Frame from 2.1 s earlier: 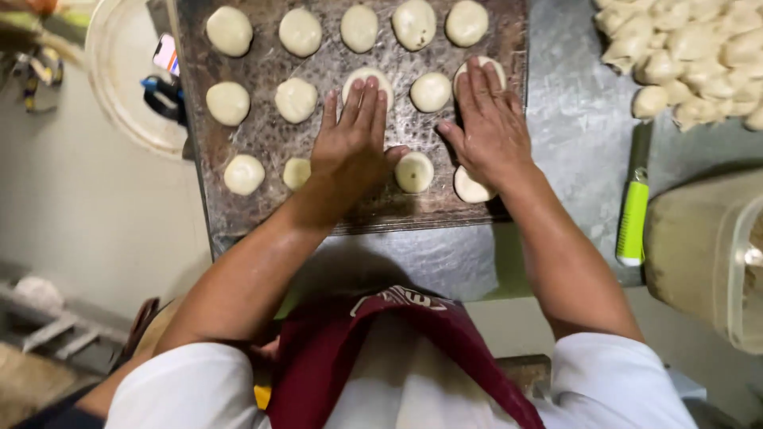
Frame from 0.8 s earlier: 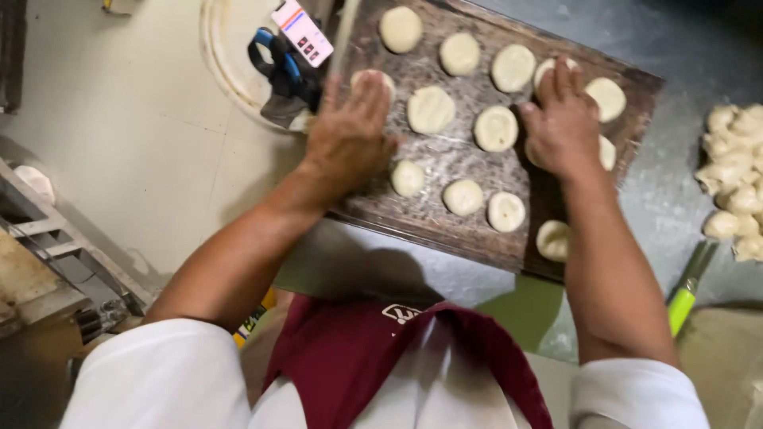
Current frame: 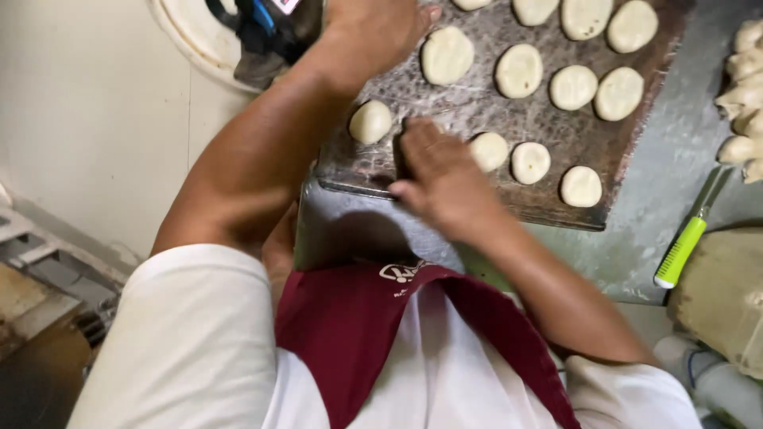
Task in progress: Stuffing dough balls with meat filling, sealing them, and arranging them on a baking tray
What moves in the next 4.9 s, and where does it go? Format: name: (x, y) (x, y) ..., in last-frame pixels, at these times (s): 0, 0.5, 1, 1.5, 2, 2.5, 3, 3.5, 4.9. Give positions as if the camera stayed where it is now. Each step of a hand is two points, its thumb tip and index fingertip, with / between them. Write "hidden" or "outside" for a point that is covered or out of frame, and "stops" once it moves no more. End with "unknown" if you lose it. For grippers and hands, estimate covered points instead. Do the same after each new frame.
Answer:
green-handled knife: (689, 236) (689, 236) (689, 236) (692, 225) (682, 264) (562, 197) (382, 137) (421, 157) (540, 192)
left hand: (437, 14)/(405, 20) (409, 168)/(399, 117) (505, 199)/(519, 156) (561, 207)/(554, 157) (590, 235)/(608, 186) (450, 176)/(439, 126) (360, 162)/(355, 133) (382, 156)/(372, 126) (514, 217)/(529, 179)
right hand: (396, 183)/(405, 123) (458, 179)/(477, 132) (677, 220)/(682, 203) (688, 240)/(720, 206) (690, 271)/(674, 226) (558, 218)/(569, 157) (422, 184)/(390, 138) (456, 200)/(431, 152) (558, 238)/(555, 188)

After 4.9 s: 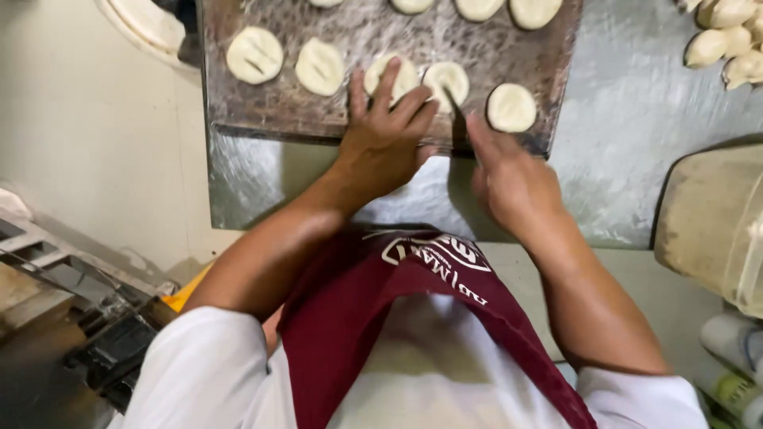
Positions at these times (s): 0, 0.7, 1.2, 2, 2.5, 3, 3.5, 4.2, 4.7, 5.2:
green-handled knife: (459, 119) (555, 149) (575, 138) outside outside outside outside outside (435, 15) (400, 5)
left hand: (430, 149)/(433, 99) (502, 168)/(510, 124) (415, 112)/(401, 64) (259, 1)/outside (321, 18)/outside outside outside outside (395, 70)/(393, 27) (380, 34)/outside
right hand: (484, 168)/(473, 111) (565, 195)/(551, 146) (543, 149)/(559, 73) (309, 30)/outside (370, 51)/outside outside outside outside (460, 53)/outside (442, 77)/(427, 13)

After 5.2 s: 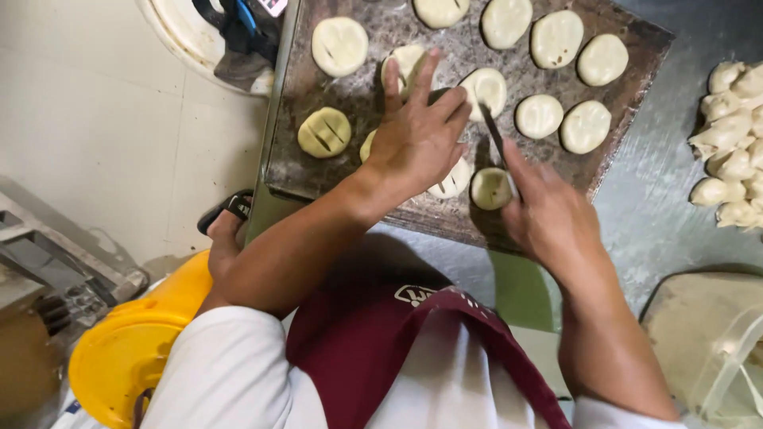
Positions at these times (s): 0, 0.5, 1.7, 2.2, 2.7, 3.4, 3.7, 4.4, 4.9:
green-handled knife: (497, 141) (535, 125) (523, 83) (568, 71) (594, 122) (589, 188) (597, 193) (626, 111) (662, 169)
left hand: (463, 147)/(469, 105) (496, 130)/(500, 94) (482, 39)/(493, 13) (546, 89)/(558, 48) (554, 86)/(561, 56) (537, 160)/(558, 125) (560, 174)/(578, 138) (598, 107)/(601, 65) (613, 102)/(625, 62)
right hand: (511, 195)/(508, 137) (549, 183)/(547, 114) (542, 134)/(540, 64) (583, 138)/(586, 70) (601, 176)/(599, 109) (598, 234)/(599, 175) (607, 236)/(611, 179) (646, 170)/(641, 105) (657, 219)/(674, 168)

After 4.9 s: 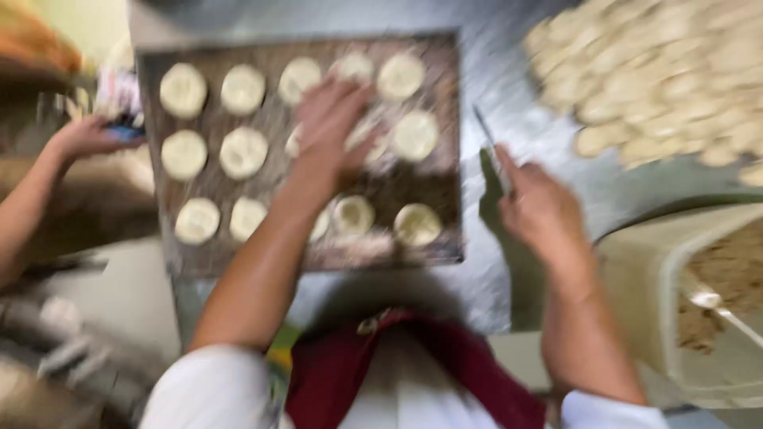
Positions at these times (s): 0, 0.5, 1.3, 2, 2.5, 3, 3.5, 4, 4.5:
green-handled knife: (494, 153) (512, 206) stops
baking tray with dough rounds: (304, 149) (299, 164) (478, 299) outside outside hidden hidden hidden hidden
left hand: (384, 123)/(373, 92) (161, 221)/(161, 210) unknown
right hand: (507, 200)/(501, 148) (462, 228)/(459, 233) outside/(704, 372) outside outside outside (558, 57)/(558, 51) (575, 71)/(574, 66) (592, 299)/(562, 286)

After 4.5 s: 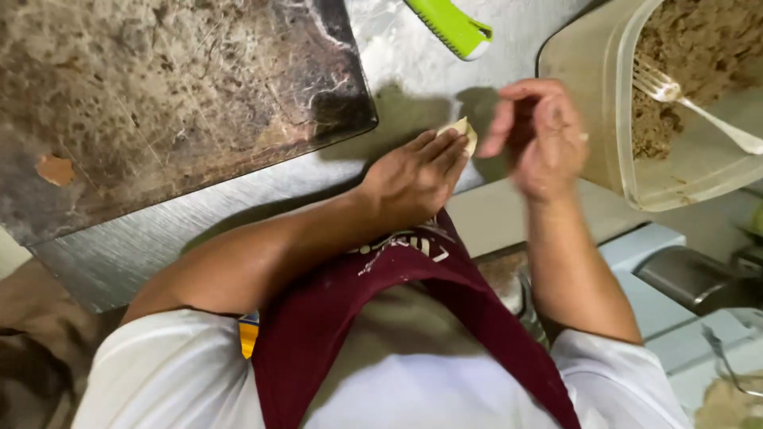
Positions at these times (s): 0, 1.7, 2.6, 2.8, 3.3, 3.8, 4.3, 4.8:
metal fork: (694, 107) (729, 16) (599, 77) (732, 100) (752, 142) (695, 112) stops
dough piece: (460, 135) (422, 138) (497, 115) (538, 109) (639, 151) (467, 166) (461, 155) (459, 156)
left hand: (451, 180)/(470, 151) (428, 127)/(435, 113) (545, 128)/(527, 94) (590, 130)/(565, 91) (680, 199)/(674, 130) (477, 221)/(459, 130) (460, 159)/(469, 140) (421, 167)/(437, 151)
right hand: (546, 100)/(509, 95) outside/(749, 79) (645, 95)/(641, 106) outside outside (485, 184)/(492, 156) (490, 163)/(498, 130) (479, 161)/(462, 127)

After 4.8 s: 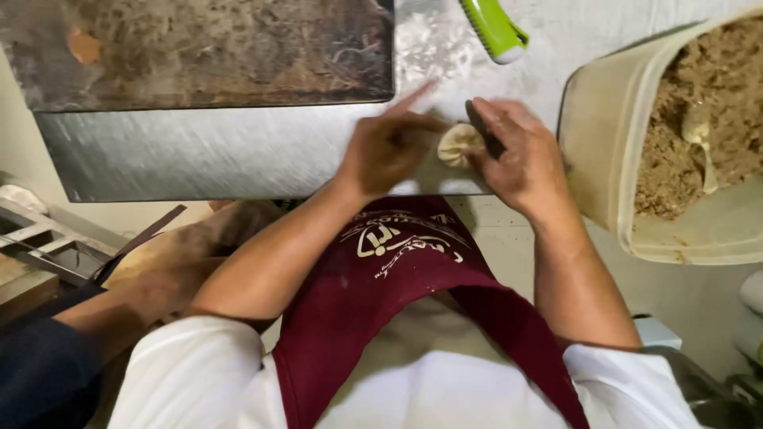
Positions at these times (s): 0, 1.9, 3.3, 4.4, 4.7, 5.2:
metal fork: (703, 145) hidden hidden (748, 150) outside (739, 116)
dough piece: (460, 145) outside hidden hidden hidden hidden
dough piece: hidden hidden (500, 83) (469, 145) (466, 154) (448, 117)
left hand: (417, 138)/(436, 124) outside (325, 130)/(327, 77) (464, 150)/(456, 136) (466, 157)/(462, 149) (451, 119)/(454, 106)
right hand: (476, 149)/(469, 110) (306, 24)/(304, 21) (503, 101)/(533, 62) (702, 166)/(700, 170) outside/(739, 168) (709, 145)/(698, 181)

